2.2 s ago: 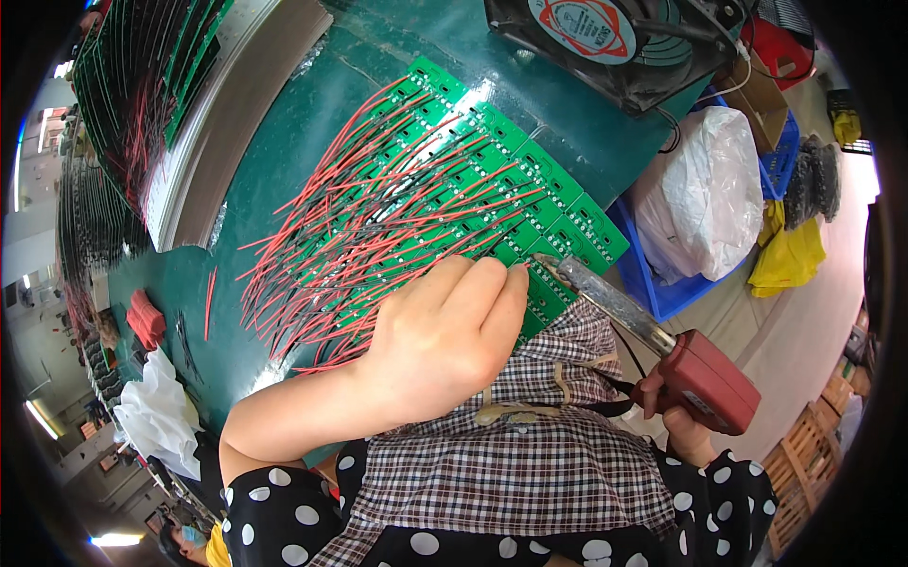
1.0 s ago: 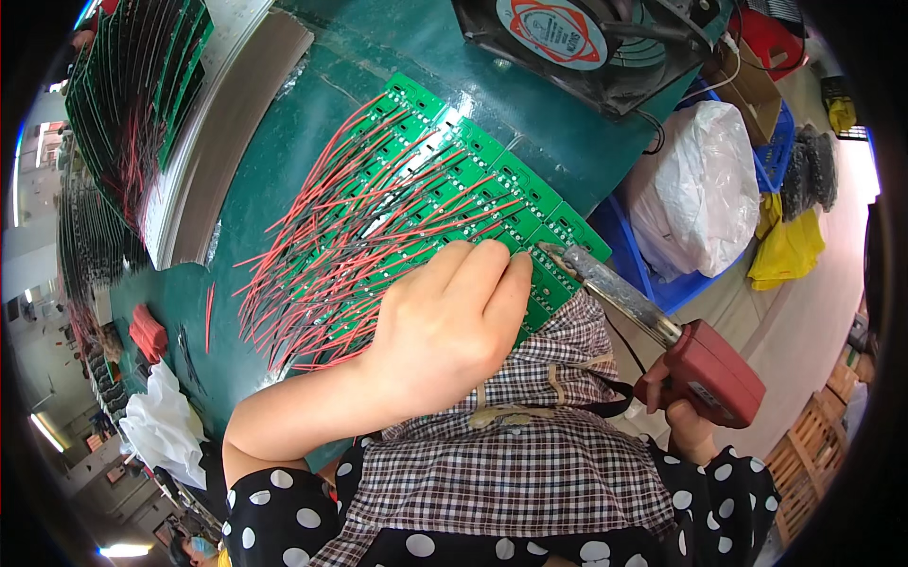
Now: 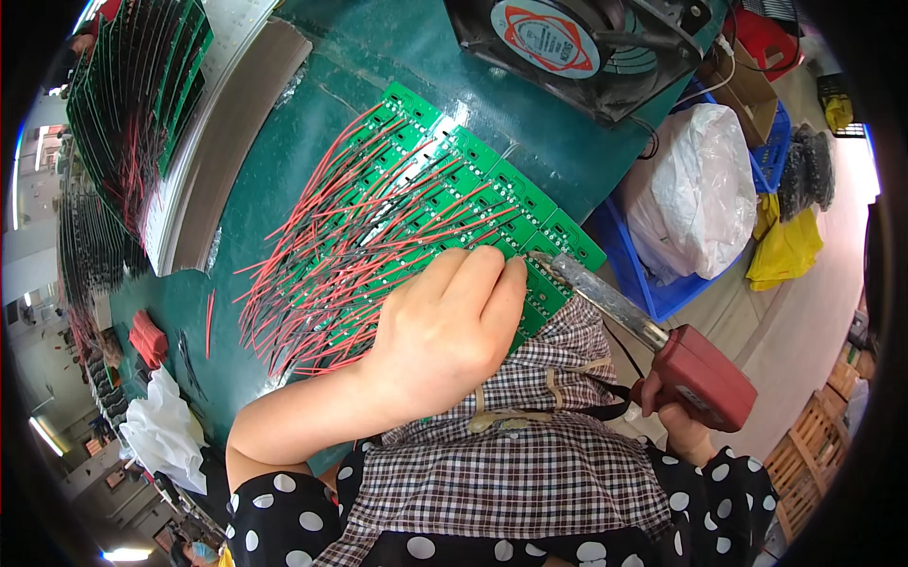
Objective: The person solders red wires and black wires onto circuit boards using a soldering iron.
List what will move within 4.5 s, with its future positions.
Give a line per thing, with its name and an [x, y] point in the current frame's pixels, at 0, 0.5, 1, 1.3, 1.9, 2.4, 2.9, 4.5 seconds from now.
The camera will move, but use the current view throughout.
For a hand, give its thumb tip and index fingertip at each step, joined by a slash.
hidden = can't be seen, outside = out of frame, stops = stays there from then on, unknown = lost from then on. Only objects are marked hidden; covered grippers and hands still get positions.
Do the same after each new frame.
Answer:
red soldering gun: [685, 366] [713, 355] [721, 357] [704, 355] [696, 360] [675, 370] [687, 366] [723, 335]
left hand: [487, 300]/[514, 264] [496, 310]/[513, 267] [504, 312]/[511, 284] [488, 302]/[496, 287] [472, 316]/[489, 282] [471, 315]/[493, 287] [470, 314]/[490, 285] [410, 271]/[437, 227]
right hand: [655, 422]/[651, 354] [680, 405]/[679, 333] [692, 401]/[677, 339] [674, 412]/[672, 338] [670, 419]/[659, 347] [641, 423]/[638, 361] [644, 423]/[643, 362] [692, 388]/[696, 312]

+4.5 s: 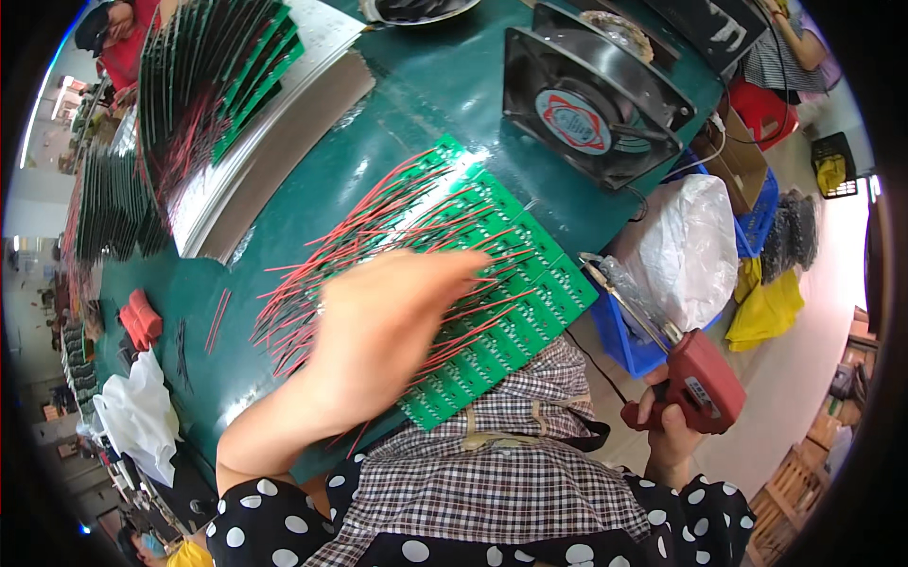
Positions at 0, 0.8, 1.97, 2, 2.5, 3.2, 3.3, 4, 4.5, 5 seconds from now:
red soldering gun: [695, 371] [672, 385] [708, 355] [708, 349] [694, 343] [646, 391] [639, 387] [640, 388] [660, 383] [727, 400]
bunch of black wires: [183, 354] [183, 354] [183, 354] [183, 354] [185, 333] [187, 328] [185, 329] [167, 346] [152, 361] [269, 406]
left hand: [445, 293]/[477, 259] [526, 292]/[527, 285] [485, 317]/[482, 302] [470, 319]/[466, 304] [190, 345]/[174, 334] [187, 336]/[186, 330] [184, 333]/[184, 327] [151, 342]/[150, 329] [155, 354]/[162, 351] [299, 387]/[332, 396]
right hand: [667, 415]/[672, 354] [646, 431]/[644, 370] [676, 394]/[675, 365] [677, 392]/[674, 364] [662, 389]/[682, 344] [619, 425]/[631, 387] [612, 422]/[624, 384] [611, 421]/[623, 386] [623, 416]/[645, 370] [643, 426]/[687, 389]

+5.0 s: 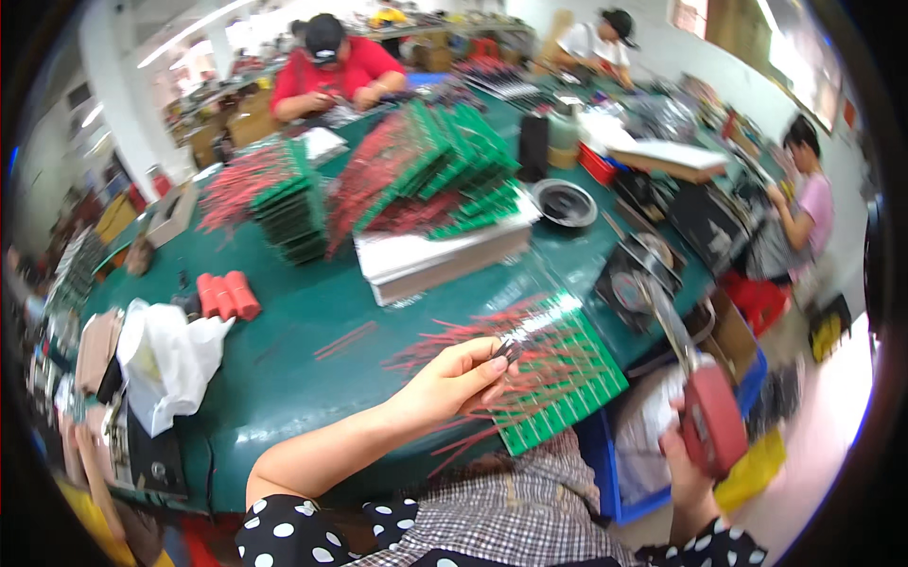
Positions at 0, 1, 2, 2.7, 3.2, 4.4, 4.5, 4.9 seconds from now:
red soldering gun: [707, 401] [588, 365] [594, 386] [593, 430] [652, 486] [622, 504] stops
bunch of black wires: [504, 353] [496, 442] [501, 443] [510, 441] [450, 420] [433, 435] stops
left hand: [508, 358]/[516, 374] [563, 423]/[555, 452] [553, 438]/[558, 445] [550, 445]/[555, 449] [493, 453]/[502, 438] [474, 467]/[492, 444] stops
right hand: [662, 435]/[684, 398] [558, 409]/[568, 374] [557, 429]/[586, 357] [582, 453]/[597, 405] [603, 510]/[612, 492] [594, 538]/[592, 516] [595, 537]/[592, 514] [590, 540]/[599, 501]

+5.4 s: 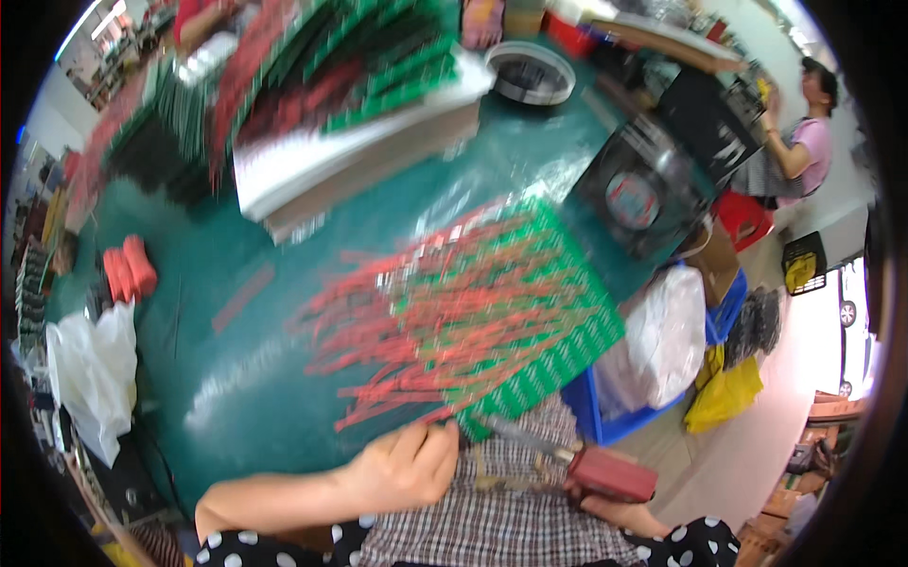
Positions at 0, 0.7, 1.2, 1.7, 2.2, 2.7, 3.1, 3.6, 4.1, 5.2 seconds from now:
red soldering gun: [599, 469] [588, 458] [588, 460] [616, 470] [612, 476] [618, 474] [620, 469] [619, 465] [616, 475] [626, 466]
right hand: [577, 504]/[572, 475] [570, 490]/[567, 466] [567, 489]/[565, 465] [588, 506]/[582, 475] [583, 518]/[587, 469] [586, 515]/[587, 475] [595, 509]/[587, 473] [595, 505]/[586, 462] [583, 517]/[593, 460] [599, 501]/[593, 464]

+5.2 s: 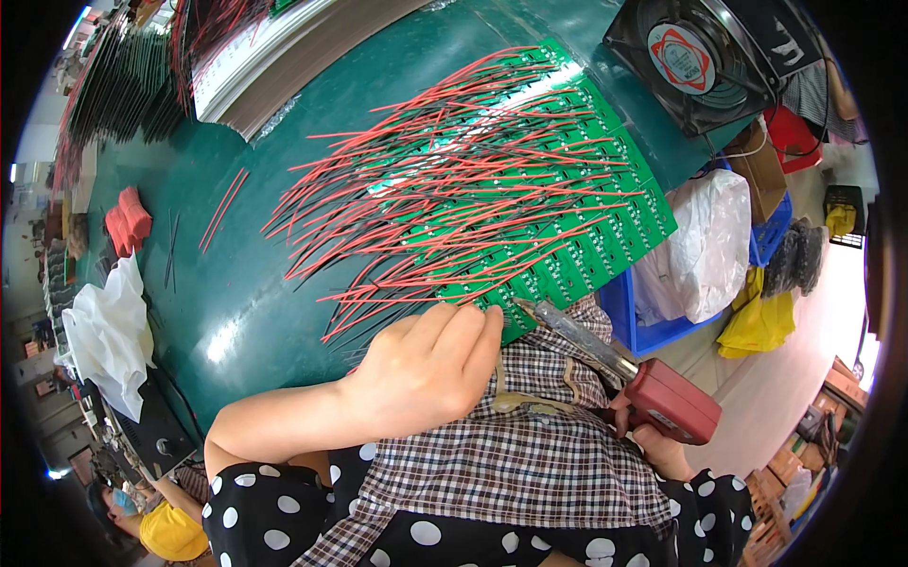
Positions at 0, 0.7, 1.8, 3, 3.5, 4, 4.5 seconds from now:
red soldering gun: [657, 391] [657, 397] [656, 399] [670, 390] [662, 396] [691, 378] [688, 386]
bunch of black wires: [363, 354] [370, 354] [381, 341] hidden hidden hidden hidden
left hand: [465, 351]/[492, 311] [465, 346]/[491, 306] [485, 339]/[514, 297] [502, 325]/[533, 284] [504, 326]/[534, 282] [507, 323]/[533, 287] [530, 312]/[558, 271]
right hand: [623, 432]/[621, 383] [613, 440]/[625, 393] [614, 432]/[641, 372] [636, 434]/[644, 374] [625, 427]/[641, 376] [649, 410]/[649, 390] [645, 421]/[645, 398]

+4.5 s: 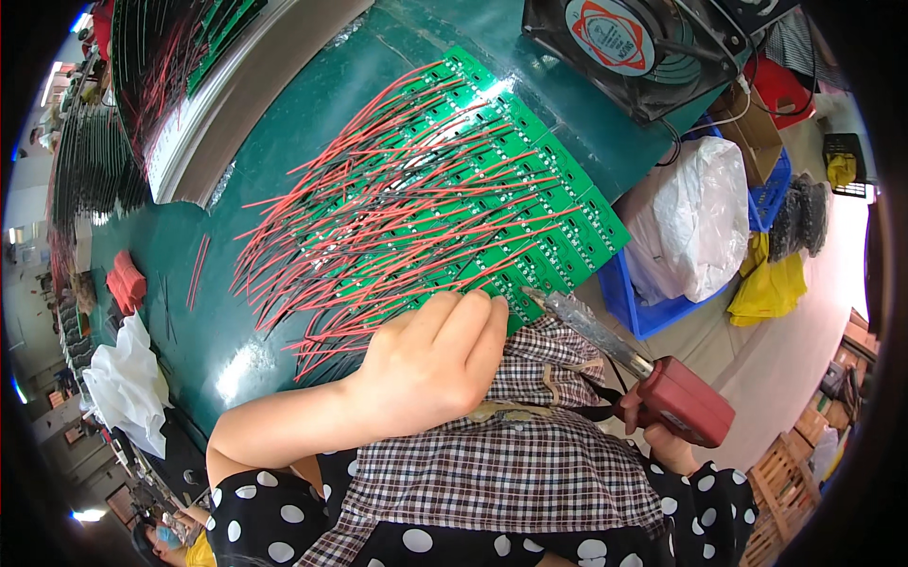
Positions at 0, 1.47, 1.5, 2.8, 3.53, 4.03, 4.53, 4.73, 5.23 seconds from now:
red soldering gun: [671, 391] [675, 384] [676, 384] [674, 388] [698, 375] [688, 377] [694, 374] [704, 368] [704, 366]
left hand: [472, 343]/[493, 301] [467, 340]/[490, 305] [468, 336]/[491, 306] [483, 329]/[508, 291] [486, 325]/[510, 290] [508, 316]/[532, 269] unknown
right hand: [623, 431]/[627, 404] [636, 432]/[633, 389] [641, 433]/[634, 386] [637, 428]/[636, 398] [673, 424]/[653, 368] [656, 415]/[648, 385] [660, 422]/[648, 374] [681, 419]/[664, 356] [681, 413]/[662, 363]

